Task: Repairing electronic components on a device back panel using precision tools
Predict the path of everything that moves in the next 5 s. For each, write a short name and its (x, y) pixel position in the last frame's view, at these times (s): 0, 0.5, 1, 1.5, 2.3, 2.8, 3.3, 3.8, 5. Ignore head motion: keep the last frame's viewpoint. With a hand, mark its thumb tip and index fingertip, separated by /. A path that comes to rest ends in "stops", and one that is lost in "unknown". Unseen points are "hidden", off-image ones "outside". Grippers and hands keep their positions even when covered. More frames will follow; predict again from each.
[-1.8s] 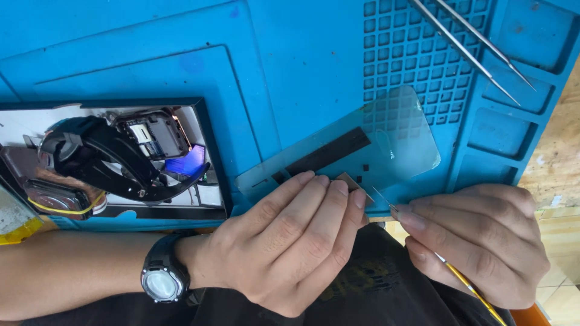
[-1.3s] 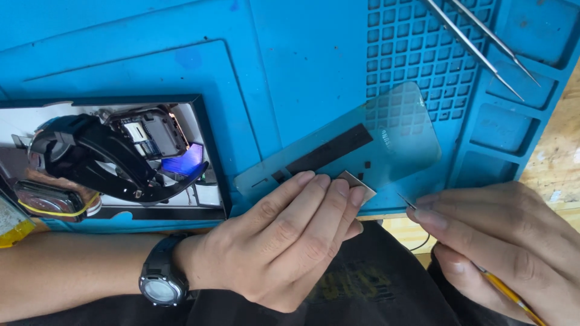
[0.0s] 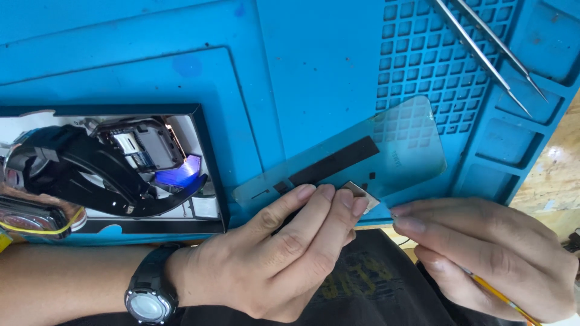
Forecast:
yellow-handled scalpel: (464, 269) (460, 263) (456, 264) (452, 263) (448, 264) (447, 264) (440, 265) (439, 267) (485, 279)
small flat metal blade: (361, 197) (359, 196) (359, 198) (356, 198) (355, 198) (355, 198) (352, 198) (352, 197) (338, 217)
left hand: (357, 227)/(365, 205) (355, 230)/(366, 205) (354, 233)/(367, 207) (348, 232)/(362, 206) (351, 236)/(362, 206) (351, 233)/(363, 206) (338, 246)/(357, 201) (334, 247)/(355, 203) (346, 249)/(345, 229)
right hand: (422, 259)/(400, 223) (422, 254)/(400, 218) (411, 244)/(400, 218) (410, 242)/(398, 217) (402, 240)/(395, 217) (402, 238)/(397, 219) (397, 239)/(391, 223) (393, 239)/(387, 222) (431, 252)/(425, 222)

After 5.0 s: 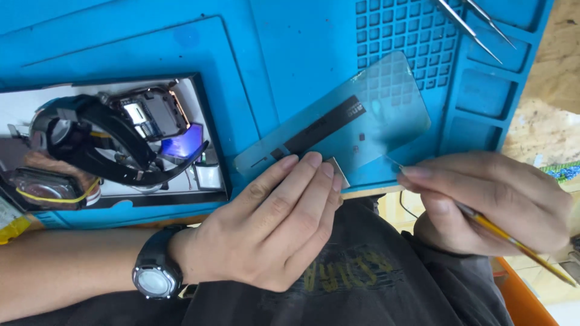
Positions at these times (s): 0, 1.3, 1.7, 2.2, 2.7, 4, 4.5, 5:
translucent phone back panel: (337, 136) (337, 136) (333, 139) (335, 127) (328, 203) (317, 150) stops
yellow-handled scalpel: (471, 214) (423, 308) outside outside (421, 283) (425, 206) (427, 179) (421, 167)
small flat metal blade: (335, 175) (309, 185) (311, 205) (311, 205) (311, 205) hidden (332, 151) (338, 148)
left hand: (343, 200)/(342, 182) (315, 252)/(298, 239) (292, 253)/(310, 248) (294, 234)/(311, 229) outside (322, 272)/(321, 261) (354, 179)/(355, 163) (331, 189)/(350, 156)
right hand: (422, 197)/(415, 171) outside/(389, 259) outside/(408, 294) outside/(471, 313) (398, 299)/(384, 249) (389, 186)/(385, 155) (382, 167)/(384, 135) (383, 179)/(382, 136)

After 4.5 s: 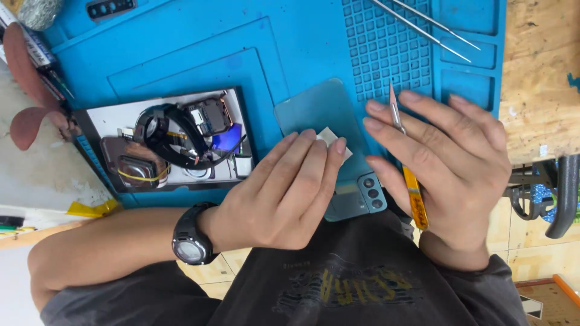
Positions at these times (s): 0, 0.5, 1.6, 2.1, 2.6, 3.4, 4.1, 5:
translucent phone back panel: (328, 147) (328, 147) (328, 147) (332, 152) (310, 186) (364, 163) (376, 148) (347, 128)
yellow-handled scalpel: (406, 158) (412, 157) (412, 155) (427, 229) (419, 211) (470, 246) (446, 226) (415, 212)
small flat metal blade: (333, 145) (341, 144) (337, 150) (325, 155) (325, 155) (371, 143) (342, 129) (328, 155)
left hand: (345, 160)/(342, 144) (329, 171)/(346, 147) (351, 212)/(349, 171) (323, 262)/(332, 246) (272, 253)/(274, 274) (381, 258)/(337, 245) (329, 229)/(342, 228) (321, 199)/(320, 190)
right hand: (367, 150)/(368, 125) (380, 169)/(379, 134) (382, 168)/(380, 131) (376, 229)/(366, 175) (363, 202)/(350, 167) (414, 224)/(432, 181) (408, 202)/(423, 174) (360, 198)/(387, 163)

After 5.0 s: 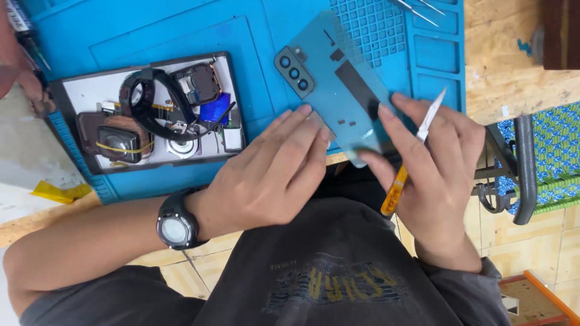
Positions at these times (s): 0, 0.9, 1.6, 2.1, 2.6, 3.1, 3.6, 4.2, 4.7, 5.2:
translucent phone back panel: (341, 88) (324, 89) stops
yellow-handled scalpel: (412, 154) (417, 145) (432, 127) (369, 153) (371, 153) (381, 149) (370, 158) stops
small flat metal blade: (321, 127) (325, 147) (328, 151) (327, 152) (329, 153) (330, 151) (329, 153) stops
left hand: (324, 143)/(322, 135) (314, 142)/(308, 127) (320, 136)/(308, 126) (310, 139)/(309, 122) (313, 138)/(312, 123) (316, 145)/(315, 124) (314, 146)/(312, 126) (314, 147)/(314, 126) (315, 153)/(313, 130) (314, 152)/(314, 132)
right hand: (357, 151)/(383, 109) (387, 174)/(387, 129) (402, 125)/(381, 122) (352, 161)/(342, 144) (355, 158)/(345, 143) (364, 151)/(353, 135) (353, 160)/(351, 145) (356, 159)/(352, 146) (356, 158)/(355, 145) (356, 162)/(351, 148)

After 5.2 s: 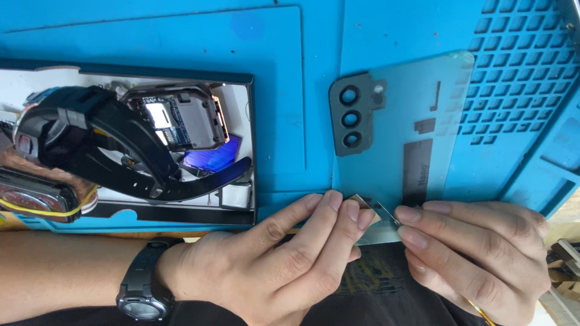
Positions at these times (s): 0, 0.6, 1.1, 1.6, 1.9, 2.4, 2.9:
left hand: (363, 252)/(369, 221) (362, 250)/(368, 222) (359, 250)/(369, 222) (361, 249)/(368, 221) (355, 233)/(365, 219) (356, 244)/(364, 220) (358, 249)/(366, 218)

